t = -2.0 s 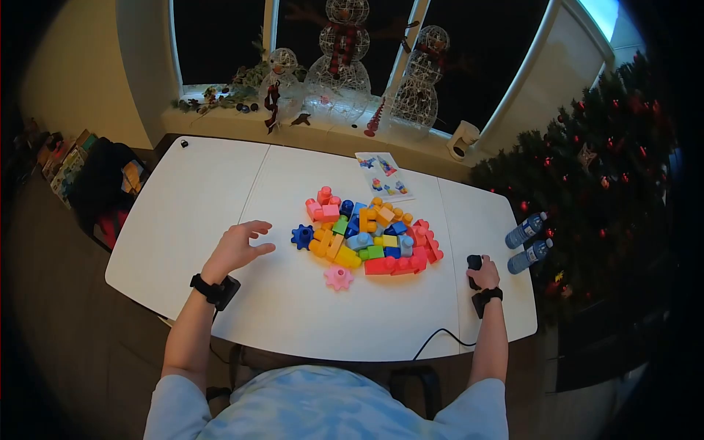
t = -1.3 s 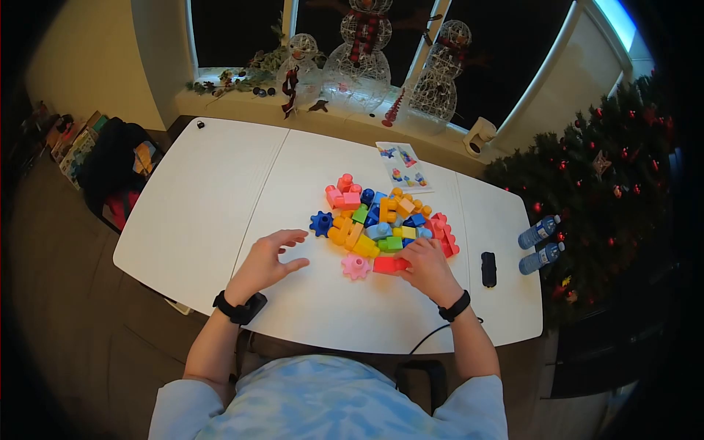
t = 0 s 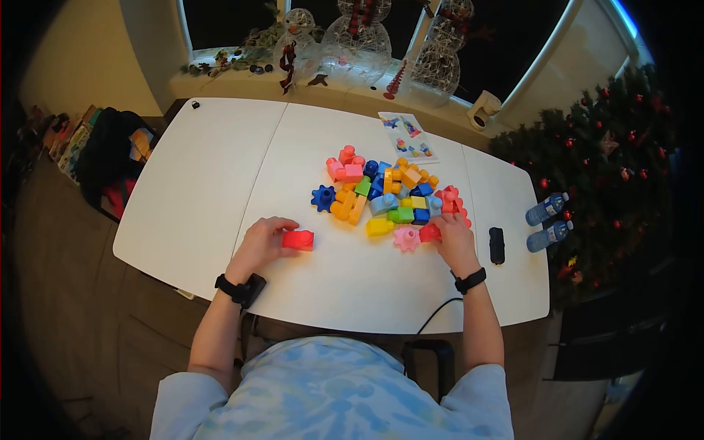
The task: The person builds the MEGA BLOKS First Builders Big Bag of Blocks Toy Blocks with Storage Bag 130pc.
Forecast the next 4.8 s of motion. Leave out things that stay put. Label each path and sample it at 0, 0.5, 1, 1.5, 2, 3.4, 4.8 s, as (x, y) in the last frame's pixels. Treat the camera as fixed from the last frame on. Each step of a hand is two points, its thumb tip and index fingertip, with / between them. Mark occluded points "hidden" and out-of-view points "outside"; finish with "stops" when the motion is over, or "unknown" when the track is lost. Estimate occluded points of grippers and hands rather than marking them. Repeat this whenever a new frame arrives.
red block: (430, 233) (389, 226) (322, 245) (327, 248) (327, 247) (328, 252) (328, 253)
red block: (451, 226) (451, 226) (451, 226) (449, 227) (448, 228) (355, 255) (357, 253)
left hand: (296, 250)/(295, 227) (299, 249)/(297, 229) (308, 252)/(306, 233) (314, 254)/(312, 235) (314, 254)/(310, 235) (311, 258)/(313, 240) (296, 263)/(301, 232)
right hand: (437, 235)/(434, 224) (385, 238)/(389, 216) (322, 252)/(323, 237) (434, 214)/(446, 202) (444, 234)/(455, 212) (357, 272)/(357, 241) (460, 213)/(469, 214)

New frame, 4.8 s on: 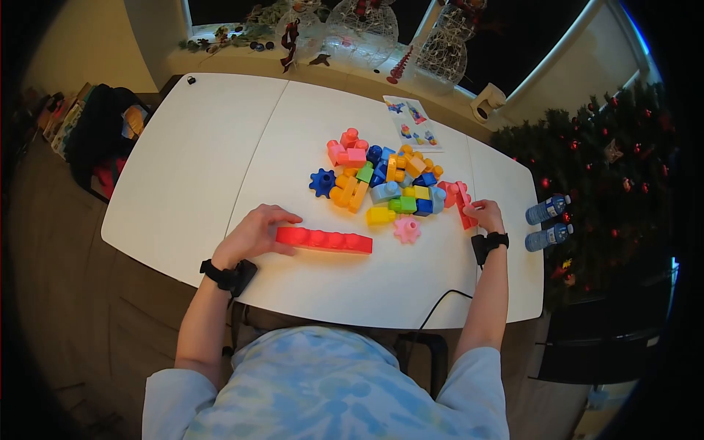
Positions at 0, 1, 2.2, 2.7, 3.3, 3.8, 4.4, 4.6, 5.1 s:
long pink block: (465, 209) (316, 236) (322, 239) (327, 242) (326, 243) (325, 238) (326, 240) stops
long orange block: (425, 161) (425, 161) (425, 161) (425, 161) (422, 158) (348, 196) (329, 228) stops
left hand: (292, 252)/(298, 219) (296, 250)/(300, 225) (305, 245)/(303, 223) (302, 250)/(303, 227) (302, 253)/(302, 229) (300, 255)/(292, 198) (303, 254)/(307, 207) stops
right hand: (463, 206)/(472, 207) (340, 244)/(332, 226) (336, 250)/(331, 232) (351, 236)/(344, 223) (428, 169)/(435, 159) (374, 204)/(375, 191) (352, 247)/(353, 218) (349, 261)/(349, 225) (369, 224)/(373, 184)

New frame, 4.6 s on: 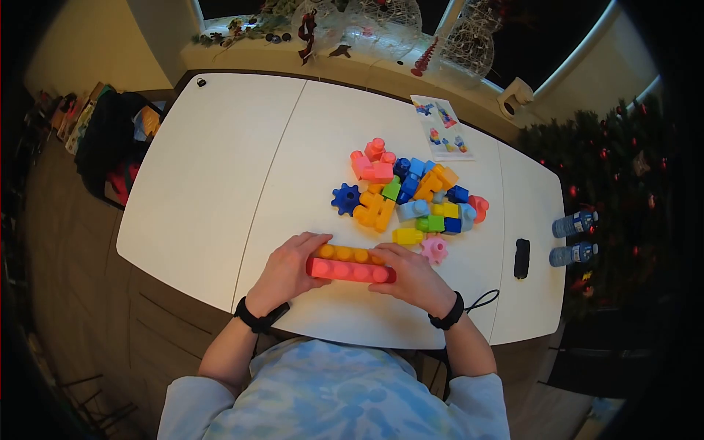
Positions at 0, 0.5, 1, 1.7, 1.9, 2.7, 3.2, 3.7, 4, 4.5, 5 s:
small pink block: (380, 172) (380, 172) (374, 173) (320, 243) (325, 249) stops
small pink block: (387, 158) (387, 158) (387, 158) (387, 158) (387, 158) (387, 158) (387, 158) (386, 160) (390, 156) (346, 254) (346, 255)
left hand: (326, 277)/(330, 234) (325, 281)/(328, 231) (325, 287)/(325, 224) (318, 253)/(322, 227) (319, 258)/(324, 234) (323, 280)/(332, 243) stops
right hand: (371, 288)/(372, 250) (394, 255)/(400, 211) (380, 179)/(372, 158) (366, 293)/(360, 248) (365, 289)/(358, 254) (363, 284)/(358, 247) (481, 208)/(484, 189) (390, 157)/(390, 145) (391, 158)/(393, 147) (347, 257)/(345, 245) (349, 253)/(347, 247)

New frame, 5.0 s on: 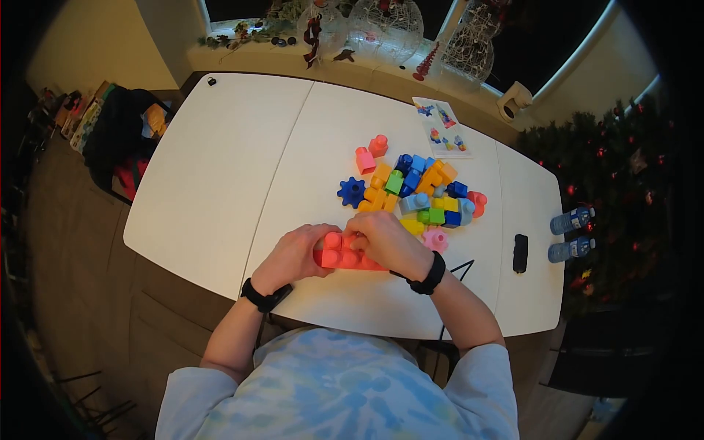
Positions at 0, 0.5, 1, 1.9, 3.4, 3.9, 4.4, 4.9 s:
small pink block: (378, 145) (375, 146) (373, 185) (369, 243) stops
small pink block: (364, 159) (364, 159) (364, 159) (364, 159) (387, 246) stops
orange two-stud block: (372, 200) (372, 200) (372, 200) (372, 200) (372, 200) (372, 200) (373, 200) (430, 204)
right hand: (354, 240)/(352, 234) (378, 139)/(371, 130) (379, 188)/(381, 174) (370, 242)/(367, 235) (387, 246)/(385, 235) (382, 243)/(382, 231) (379, 211)/(376, 182) (425, 219)/(438, 185)

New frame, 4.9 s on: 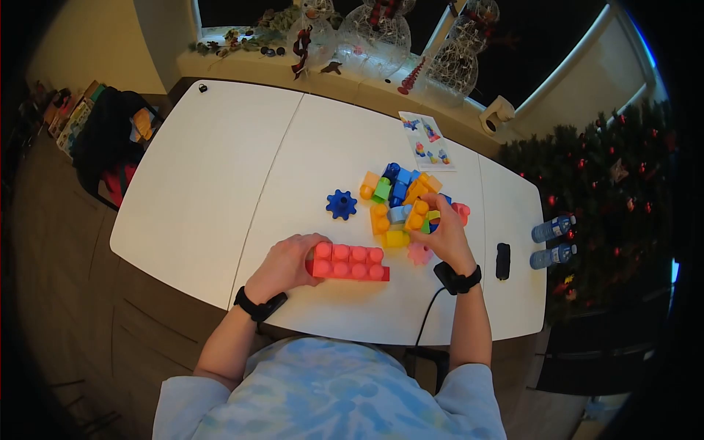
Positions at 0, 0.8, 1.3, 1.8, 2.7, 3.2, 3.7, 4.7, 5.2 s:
long pink block: (348, 271) (327, 270) (328, 269) (352, 271) (323, 266) stops
small pink block: (376, 255) (366, 255) (359, 254) (373, 254) hidden hidden hidden (374, 253) (374, 253)
orange two-stud block: (417, 216) (343, 261) stops
orange two-stud block: (380, 219) (380, 219) (380, 219) (381, 220) (363, 258) stops
small orange block: (368, 184) (368, 184) (368, 184) (368, 184) (368, 184) (368, 184) (368, 184) (372, 196) (370, 206)
left hand: (321, 274)/(327, 245) (320, 275)/(327, 242) (321, 276)/(328, 243) (319, 275)/(324, 242) (336, 277)/(339, 238) (335, 276)/(340, 239) (334, 275)/(339, 239) (320, 273)/(324, 238) (321, 272)/(324, 240)
right hand: (412, 230)/(425, 197) (345, 277)/(343, 238) (342, 279)/(340, 237) (388, 228)/(381, 202) (360, 275)/(361, 240) (355, 274)/(353, 242) (353, 273)/(351, 230) (369, 202)/(373, 186) (366, 210)/(369, 195)

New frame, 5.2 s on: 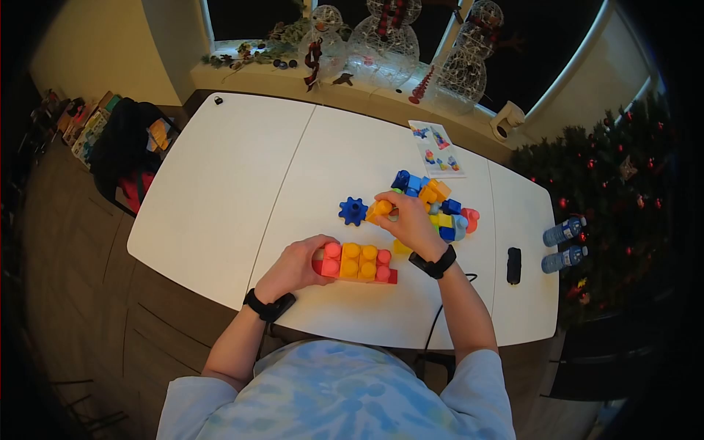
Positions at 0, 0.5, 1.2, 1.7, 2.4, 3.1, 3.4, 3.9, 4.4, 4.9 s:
small orange block: (380, 211) (335, 247) (334, 249) (333, 249) (333, 248) (333, 249) (333, 249) (334, 249) (333, 249) hidden
small orange block: (441, 189) (441, 189) (438, 188) (439, 187) (388, 252) (388, 252) (387, 252) (387, 253) hidden hidden
orange multi-stud block: (427, 197) (427, 197) (427, 197) (427, 197) (427, 197) (426, 200) (424, 197) (392, 218) (359, 251) (346, 248)
left hand: (333, 275)/(336, 244) (333, 276)/(333, 234) (332, 279)/(332, 246) (336, 277)/(336, 239) (332, 275)/(333, 237) (340, 260)/(341, 235) stops
right hand: (376, 215)/(379, 201) (331, 252)/(330, 239) (439, 180)/(437, 165) (434, 195)/(437, 172) (389, 258)/(383, 238) (420, 202)/(425, 181) (420, 203)/(430, 185) (387, 231)/(377, 196) (363, 256)/(357, 235) (363, 254)/(358, 242)

